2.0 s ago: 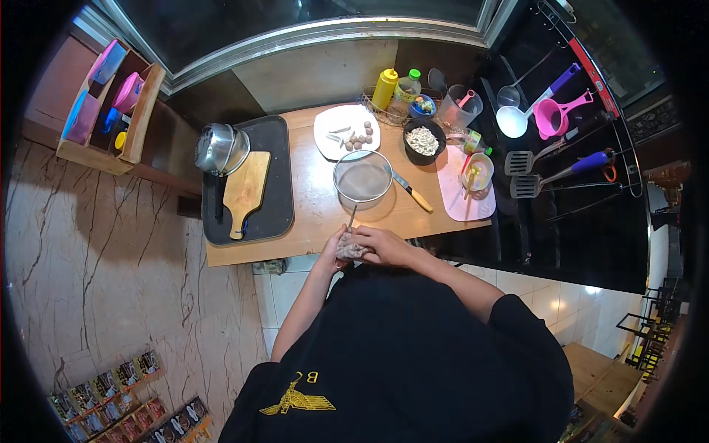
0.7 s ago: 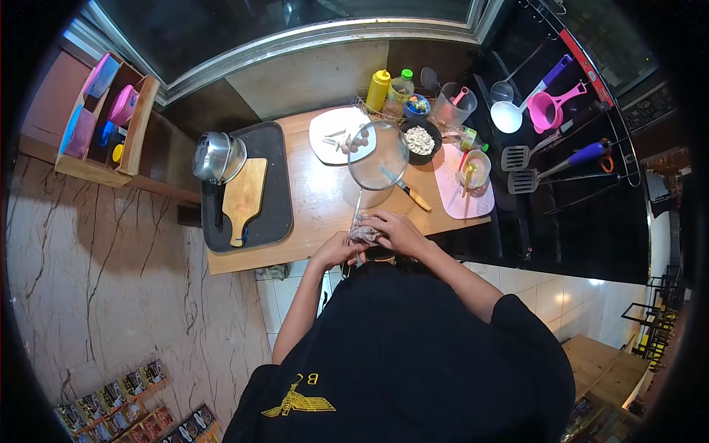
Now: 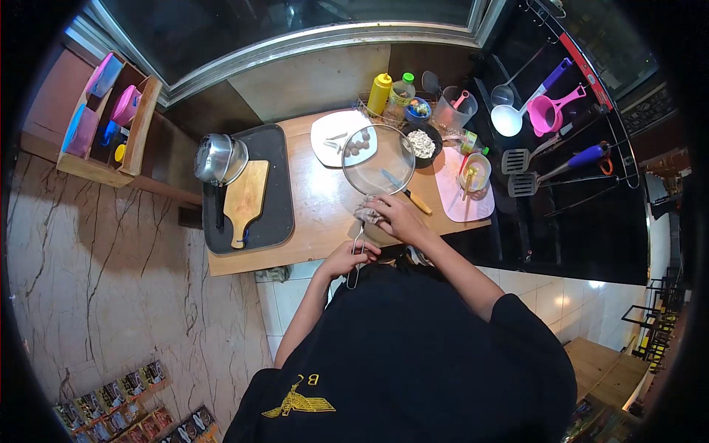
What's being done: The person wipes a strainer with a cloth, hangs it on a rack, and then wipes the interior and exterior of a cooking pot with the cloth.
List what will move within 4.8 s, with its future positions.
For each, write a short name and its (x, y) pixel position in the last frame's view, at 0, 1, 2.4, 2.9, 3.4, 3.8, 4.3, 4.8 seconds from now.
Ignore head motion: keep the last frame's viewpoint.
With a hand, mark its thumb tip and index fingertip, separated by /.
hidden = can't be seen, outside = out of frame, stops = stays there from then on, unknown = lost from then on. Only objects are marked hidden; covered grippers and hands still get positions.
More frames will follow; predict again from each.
wire mesh strainer: (378, 161) (375, 161) (371, 163) (376, 176) (383, 180) (390, 173) (382, 183) (391, 172)
checkered cloth: (369, 215) (369, 200) (401, 167) (405, 163) (393, 143) (356, 171) (377, 141) (353, 176)
left hand: (369, 258)/(378, 253) (369, 260)/(372, 260) (353, 260)/(369, 245) (344, 269)/(363, 264) (350, 273)/(360, 276) (353, 270)/(369, 270) stops
right hand: (378, 219)/(367, 204) (380, 213)/(370, 192) (410, 181)/(402, 161) (416, 174)/(406, 155) (399, 156)/(395, 136) (365, 181)/(356, 166) (385, 151)/(380, 137) (362, 182)/(350, 171)

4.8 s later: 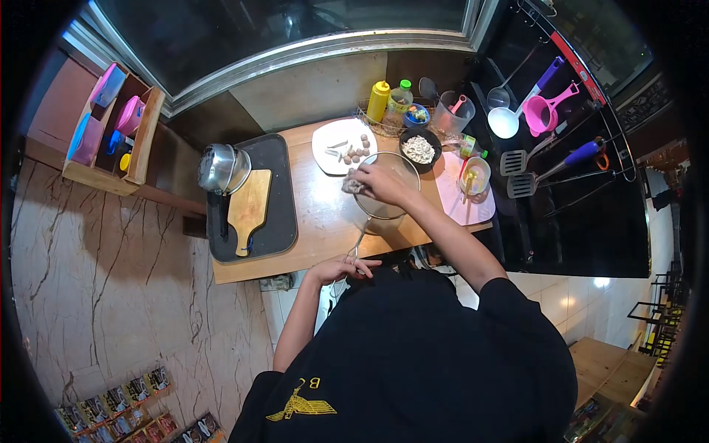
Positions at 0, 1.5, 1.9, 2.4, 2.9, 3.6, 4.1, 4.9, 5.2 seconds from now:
wire mesh strainer: (391, 177) (376, 187) (371, 183) (378, 179) (372, 185) (366, 189) (366, 187) (346, 189) (330, 189)
checkered cloth: (353, 183) (384, 153) (385, 184) (367, 198) (383, 194) (387, 193) (370, 211) (382, 208) (384, 207)
left hand: (352, 277)/(369, 278) (349, 280)/(361, 282) (349, 277)/(360, 281) (356, 275)/(367, 277) (347, 280)/(357, 283) (350, 282)/(356, 285) (355, 279)/(361, 282) (351, 275)/(355, 279) (349, 267)/(356, 269)
right hand: (363, 188)/(350, 178) (393, 160)/(386, 146) (392, 191)/(386, 180) (375, 205)/(370, 193) (389, 203)/(384, 191) (393, 205)/(387, 185) (378, 225)/(370, 205) (389, 220)/(383, 202) (388, 218)/(388, 198)

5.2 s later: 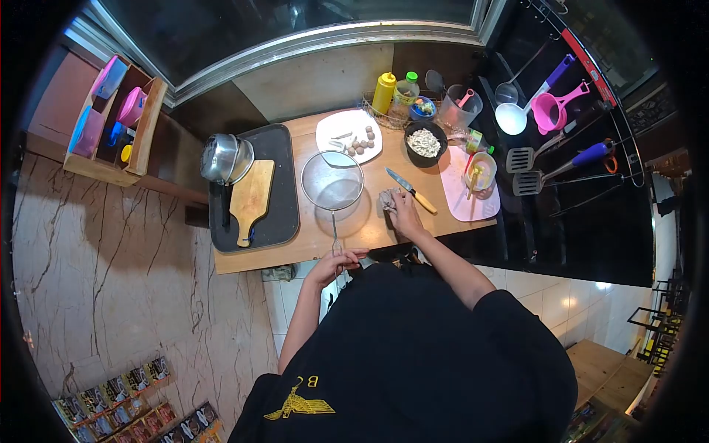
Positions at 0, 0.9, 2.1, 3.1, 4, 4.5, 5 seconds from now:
wire mesh strainer: (332, 181) (362, 171) (454, 115) (473, 81) (470, 82) (474, 96) (504, 97)
checkered cloth: (388, 200) (385, 221) (404, 217) (404, 208) stops
left hand: (350, 260)/(357, 262) (369, 235)/(376, 247) (417, 186)/(424, 199) (443, 165)/(442, 161) (457, 190)/(454, 191) (453, 202)/(452, 203) (448, 211)/(446, 213)
right hand: (391, 212)/(392, 191) (385, 210)/(378, 189) (473, 75)/(476, 83) (499, 45)/(499, 52) (498, 44)/(497, 54) (496, 54)/(501, 58) (495, 54)/(517, 52)

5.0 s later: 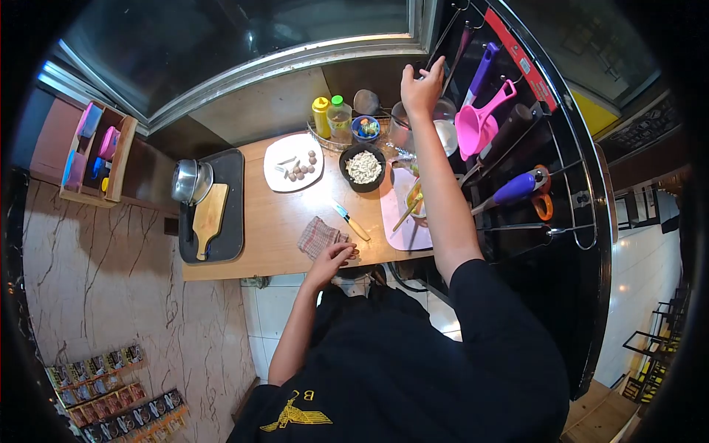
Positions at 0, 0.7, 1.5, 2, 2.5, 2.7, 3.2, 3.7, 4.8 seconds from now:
wire mesh strainer: (443, 113) (420, 102) stops
checkered cloth: (321, 238) (321, 238) (308, 243) (312, 255) (313, 257) (313, 256) (313, 256) (307, 251) (242, 235)
steel saucepan with black handle: (186, 181) (186, 181) (186, 181) (186, 181) (186, 181) (186, 180) (171, 178) (187, 182) (263, 192)
left hand: (350, 248)/(356, 247) (315, 257)/(322, 256) (213, 242)/(214, 239) (201, 234)/(192, 234) (193, 223)/(185, 222) (190, 221)/(185, 219) (177, 214)/(175, 219) (194, 229)/(200, 227) (236, 245)/(268, 254)
right hand: (408, 65)/(444, 57) (352, 100)/(353, 96) (316, 252)/(331, 224) (317, 256)/(322, 252) (317, 258)/(323, 252) (317, 258)/(324, 252) (317, 259)/(324, 251) (313, 250)/(317, 244) (253, 252)/(244, 231)

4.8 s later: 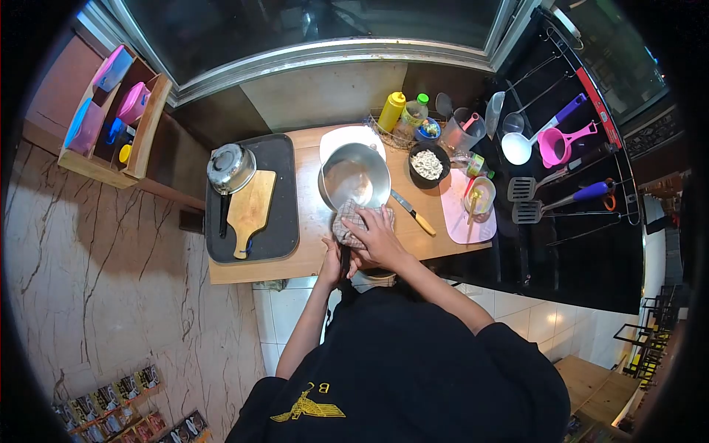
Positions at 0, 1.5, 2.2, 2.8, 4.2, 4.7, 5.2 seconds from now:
checkered cloth: (357, 223) (356, 227) (357, 244) (352, 266) (353, 268) (356, 243) (379, 221)
left hand: (322, 236)/(357, 247) (335, 236)/(350, 238) (331, 232)/(345, 225) (331, 236)/(347, 230) (336, 235)/(352, 230) (338, 235)/(352, 240) (342, 242)/(359, 240)
right hand: (351, 244)/(344, 219) (365, 245)/(348, 228) (359, 258)/(345, 242) (361, 280)/(342, 263) (362, 281)/(345, 268) (365, 259)/(349, 237) (386, 233)/(377, 209)

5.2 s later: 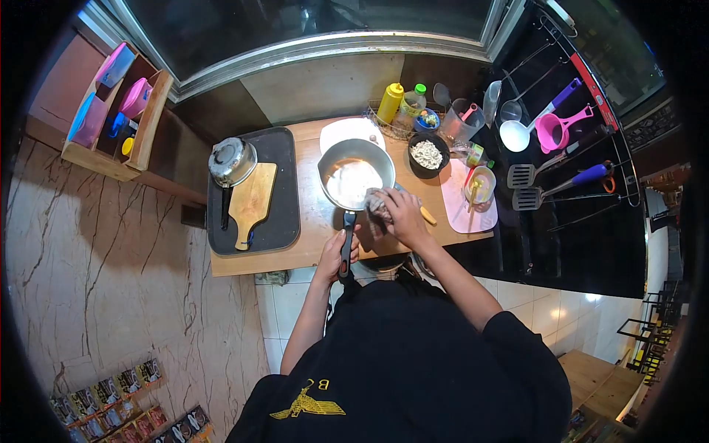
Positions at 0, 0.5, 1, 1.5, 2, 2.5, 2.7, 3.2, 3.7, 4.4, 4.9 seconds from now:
checkered cloth: (379, 207) (379, 208) (403, 184) (388, 193) (392, 185) (398, 192) (397, 193) (366, 208) (405, 178) (408, 176) (406, 172)
steel saucepan with black handle: (357, 175) (356, 180) (350, 180) (362, 177) (357, 175) (358, 176) (360, 178) (363, 178) (362, 186) (369, 197) (376, 202)
left hand: (342, 229)/(359, 227) (343, 233)/(358, 231) (338, 234)/(354, 232) (343, 233)/(360, 231) (339, 230)/(357, 228) (337, 231)/(355, 228) (338, 232)/(356, 231) (342, 231)/(359, 230) (339, 242)/(355, 241) (340, 252)/(357, 253) (341, 255)/(359, 257)
right hand: (386, 219)/(377, 195) (383, 217)/(381, 195) (405, 199)/(406, 182) (380, 211)/(386, 190) (388, 205)/(397, 194) (392, 192)/(395, 180) (391, 191)/(399, 174) (372, 224)/(367, 200) (402, 191)/(405, 171) (405, 184)/(408, 169) (405, 184)/(405, 166)

